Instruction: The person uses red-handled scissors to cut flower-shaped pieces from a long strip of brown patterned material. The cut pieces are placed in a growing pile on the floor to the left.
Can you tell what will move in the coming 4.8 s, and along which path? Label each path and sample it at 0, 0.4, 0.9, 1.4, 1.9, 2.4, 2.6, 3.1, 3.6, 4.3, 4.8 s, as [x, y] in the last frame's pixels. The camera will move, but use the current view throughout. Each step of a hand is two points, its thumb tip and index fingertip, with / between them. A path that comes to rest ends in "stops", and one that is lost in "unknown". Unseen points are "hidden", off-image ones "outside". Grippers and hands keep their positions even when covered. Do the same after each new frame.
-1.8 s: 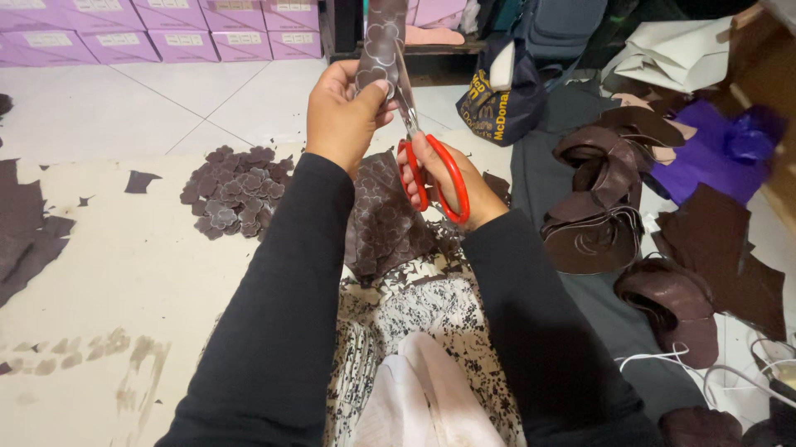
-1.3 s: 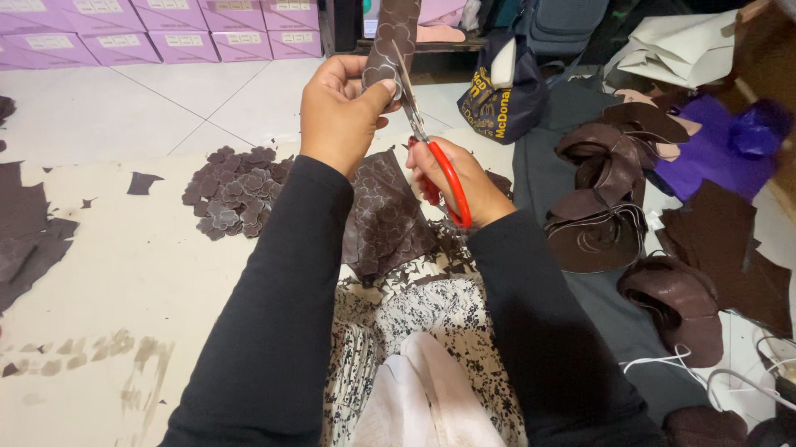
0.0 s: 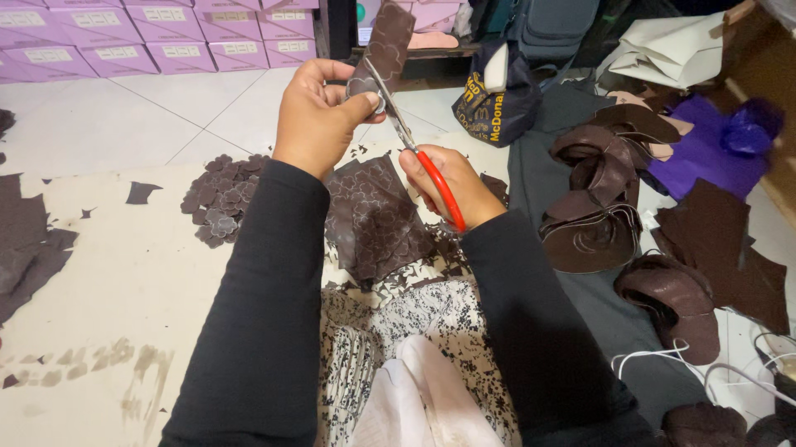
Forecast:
brown flower-patterned strip: [386, 52] [393, 45] [398, 55] [400, 65] [398, 68] [402, 55] [397, 52] [385, 59] stops
left hand: [377, 87]/[359, 64] [377, 90]/[380, 93] [372, 97]/[374, 101] [376, 100]/[378, 99] [380, 94]/[376, 100] [384, 100]/[378, 99] [384, 96]/[378, 96] [378, 97]/[370, 100] [382, 92]/[373, 95] [375, 87]/[377, 94] [366, 87]/[367, 93]

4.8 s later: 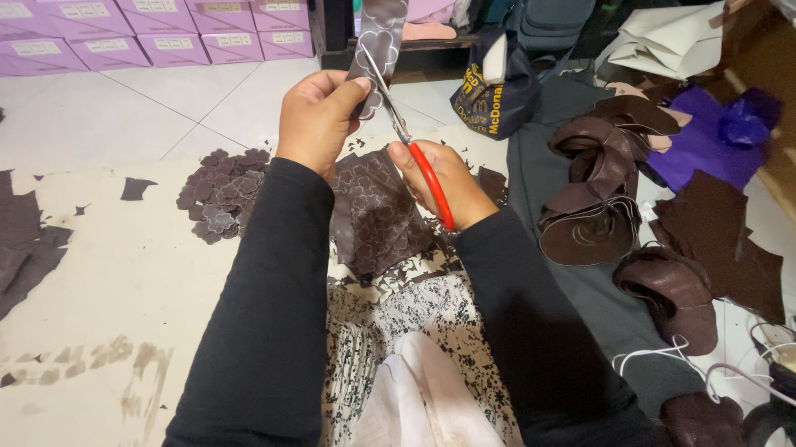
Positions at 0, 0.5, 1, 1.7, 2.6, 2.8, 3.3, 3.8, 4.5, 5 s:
brown flower-patterned strip: [378, 47] [390, 62] [398, 54] [403, 71] [411, 79] [413, 74] [411, 77] [412, 71] [422, 73] [425, 101]
left hand: [364, 80]/[365, 86] [371, 96]/[369, 102] [378, 95]/[372, 88] [369, 92]/[366, 95] [380, 86]/[378, 97] [378, 81]/[376, 91] [376, 87]/[377, 93] [372, 83]/[374, 88] [375, 77]/[382, 81] [370, 85]/[378, 86]

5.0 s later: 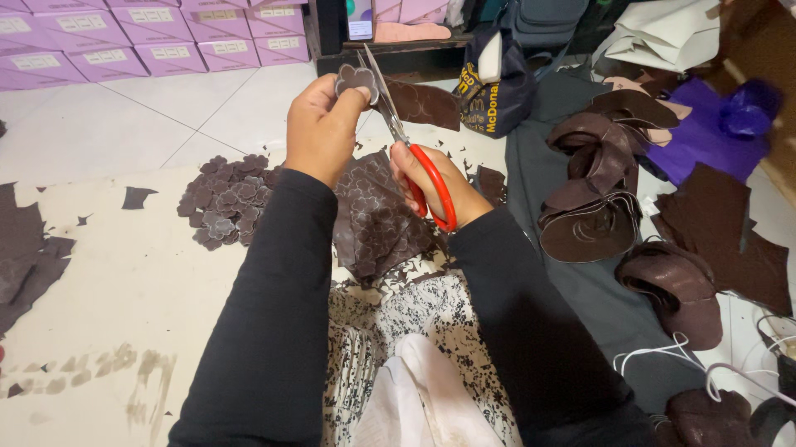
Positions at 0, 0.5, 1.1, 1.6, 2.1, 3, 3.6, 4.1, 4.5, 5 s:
brown flower-patterned strip: [418, 103] [407, 119] [401, 117] [402, 122] [397, 130] [420, 102] [419, 98] [406, 91] [401, 99] [367, 118]
brown flower-shaped cutout: [356, 84] [351, 85] [345, 81] [347, 84] [346, 89] [363, 85] [358, 91] [359, 90] [351, 90] [337, 100]
left hand: [362, 88]/[371, 89] [358, 94]/[366, 100] [349, 85]/[361, 89] [356, 89]/[365, 97] [356, 84]/[361, 94] [369, 75]/[370, 84] [363, 78]/[364, 89] [361, 75]/[358, 80] [352, 77]/[352, 83] [340, 86]/[343, 93]
right hand: [400, 144]/[406, 181] [391, 154]/[404, 181] [391, 152]/[408, 185] [390, 153]/[402, 185] [388, 158]/[394, 189] [385, 141]/[392, 178] [388, 141]/[393, 181] [390, 140]/[390, 180] [385, 144]/[390, 183] [380, 147]/[394, 182]

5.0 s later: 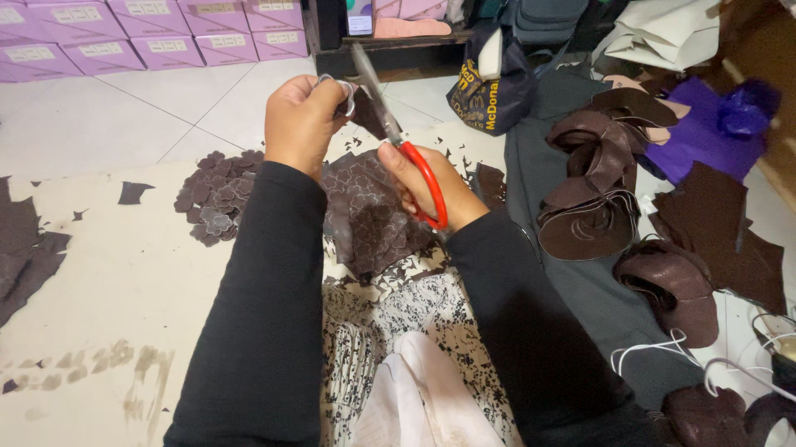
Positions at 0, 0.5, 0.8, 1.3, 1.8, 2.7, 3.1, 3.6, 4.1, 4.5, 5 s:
red-handled scissors: [400, 143] [428, 127] [435, 128] [442, 124] [454, 113] [400, 141] [392, 148] [399, 144] stops
brown flower-patterned strip: [367, 114] [396, 148] [409, 156] [409, 156] [402, 135] [351, 90] [354, 90] [361, 103] [362, 103] [359, 101] [348, 105]
brown flower-shaped cutout: [337, 96] [374, 141] [343, 131] hidden hidden hidden hidden hidden hidden hidden hidden
left hand: [341, 81]/[344, 88] [387, 113]/[390, 123] [364, 107]/[364, 114] [266, 104]/[208, 115] [414, 144]/[408, 134] [358, 78]/[351, 77] [362, 81]/[356, 74] [372, 92]/[362, 87] [371, 90]/[361, 91] [366, 90]/[356, 91] [357, 95]/[347, 89]
right hand: [381, 143]/[395, 178] [378, 145]/[408, 98] [395, 144]/[415, 134] [408, 143]/[422, 133] [407, 129]/[425, 123] [378, 138]/[385, 167] [375, 148]/[380, 178] [384, 141]/[384, 174] [384, 141]/[393, 178] [387, 140]/[400, 181] [383, 149]/[402, 184]

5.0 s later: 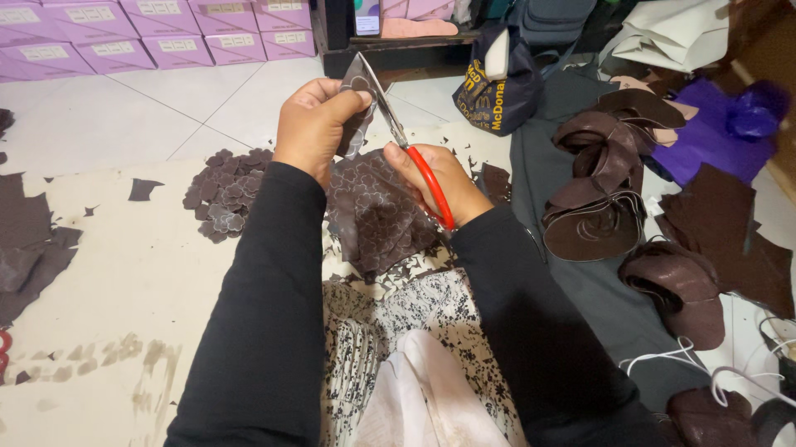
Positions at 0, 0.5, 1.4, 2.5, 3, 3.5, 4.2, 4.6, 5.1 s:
red-handled scissors: [405, 145] [417, 131] [414, 141] [412, 137] [407, 139] stops
brown flower-patterned strip: [356, 104] [379, 84] [363, 85] [368, 85] [347, 85] stops
left hand: [365, 94]/[355, 88] [407, 104]/[431, 145] [386, 91]/[378, 84] [382, 77]/[379, 71] [363, 80]/[358, 78] [376, 86]/[365, 81] stops
right hand: [389, 147]/[409, 182] [390, 135]/[400, 151] [397, 134]/[399, 170] [391, 127]/[384, 163] [389, 138]/[400, 174] stops

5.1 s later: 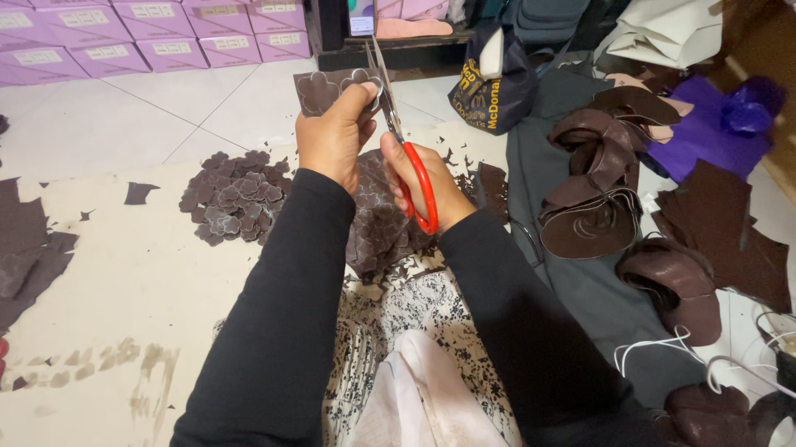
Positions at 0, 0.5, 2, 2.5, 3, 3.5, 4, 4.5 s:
brown flower-patterned strip: [337, 91] [337, 90] [326, 85] [323, 85] [320, 85] [327, 71] stops
left hand: [367, 87]/[361, 84] [367, 85]/[360, 84] [359, 83]/[353, 81] [357, 80]/[354, 83] [352, 93]/[352, 92] [351, 85]/[348, 83] [366, 93]/[359, 80] [364, 98]/[357, 82]
right hand: [388, 136]/[399, 180] [388, 138]/[398, 180] [383, 146]/[392, 181] [380, 144]/[393, 182] [382, 154]/[396, 183] [379, 148]/[391, 181] [382, 153]/[398, 185] [380, 155]/[401, 188]

